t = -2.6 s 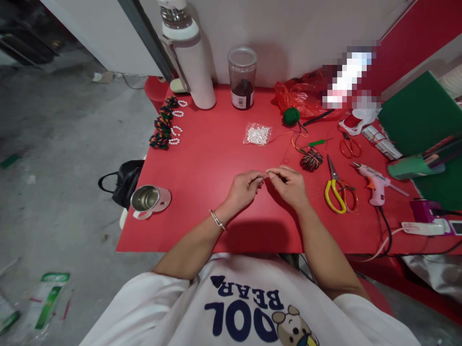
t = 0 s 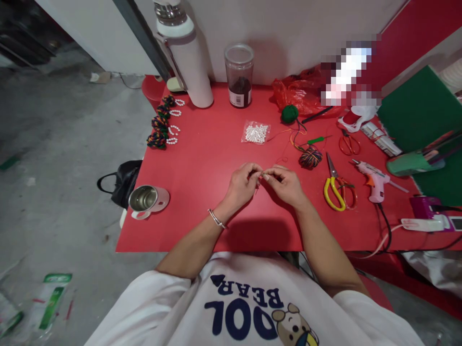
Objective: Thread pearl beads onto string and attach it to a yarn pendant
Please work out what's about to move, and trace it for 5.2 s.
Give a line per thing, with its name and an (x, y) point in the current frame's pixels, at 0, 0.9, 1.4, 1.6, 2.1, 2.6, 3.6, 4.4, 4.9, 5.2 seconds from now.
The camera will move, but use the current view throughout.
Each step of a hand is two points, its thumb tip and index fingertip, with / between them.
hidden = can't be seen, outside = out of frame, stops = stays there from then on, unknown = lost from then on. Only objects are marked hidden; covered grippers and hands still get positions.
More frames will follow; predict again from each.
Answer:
right hand: (262, 175)/(260, 179) (266, 174)/(262, 178) (266, 176)/(261, 178) (265, 176)/(261, 179) (265, 176)/(261, 178) (265, 176)/(260, 179) (265, 177)/(261, 181) (267, 167)/(264, 169) (265, 170)/(262, 169) (263, 172)/(260, 166)

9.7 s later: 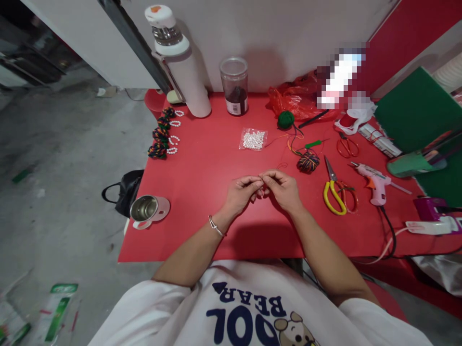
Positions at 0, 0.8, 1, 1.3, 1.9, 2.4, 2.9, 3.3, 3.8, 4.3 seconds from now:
left hand: (264, 182)/(263, 183) (257, 178)/(262, 178) (257, 179)/(263, 179) (257, 182)/(263, 182) (255, 181)/(256, 185) (254, 179)/(258, 184) (251, 179)/(253, 184) (254, 179)/(258, 181) (251, 179)/(254, 183) (254, 180)/(257, 178)
right hand: (261, 176)/(260, 178) (260, 181)/(261, 186) (258, 182)/(258, 186) (258, 183)/(257, 185) (257, 184)/(258, 187) (257, 183)/(257, 186) (254, 187)/(256, 186) (255, 186)/(257, 185) stops

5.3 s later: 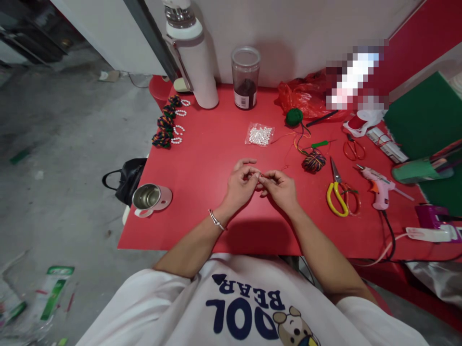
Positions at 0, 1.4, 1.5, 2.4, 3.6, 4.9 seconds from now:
left hand: (257, 173)/(259, 176) (261, 173)/(262, 176) (261, 173)/(262, 176) (255, 175)/(256, 179) (253, 174)/(254, 177) (256, 165)/(249, 185)
right hand: (256, 177)/(262, 178) (260, 178)/(264, 169) (261, 178)/(263, 171) (260, 176)/(265, 170) (281, 168)/(276, 169) (263, 179)/(258, 183)

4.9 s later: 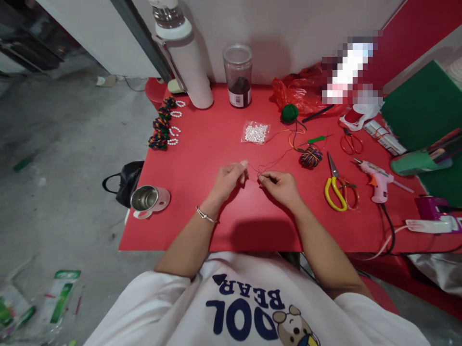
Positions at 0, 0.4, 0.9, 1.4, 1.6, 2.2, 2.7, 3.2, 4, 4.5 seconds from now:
thin beading needle: (261, 182) (260, 184) (259, 188) (265, 191) (264, 190) hidden hidden hidden hidden hidden
left hand: (251, 163)/(245, 183) (261, 170)/(256, 176) (257, 176)/(256, 173) (255, 177)/(256, 181) (254, 177)/(255, 181) (263, 179)/(260, 172) (259, 177)/(256, 181) (259, 175)/(255, 180) (256, 177)/(255, 180) (242, 172)/(245, 171)
right hand: (259, 177)/(255, 181) (252, 185)/(248, 186) (260, 177)/(256, 174) (268, 169)/(264, 173) (271, 168)/(267, 171) (259, 181)/(256, 165) (258, 180)/(256, 169) (259, 176)/(258, 179) (262, 176)/(263, 177) (262, 180)/(263, 181)

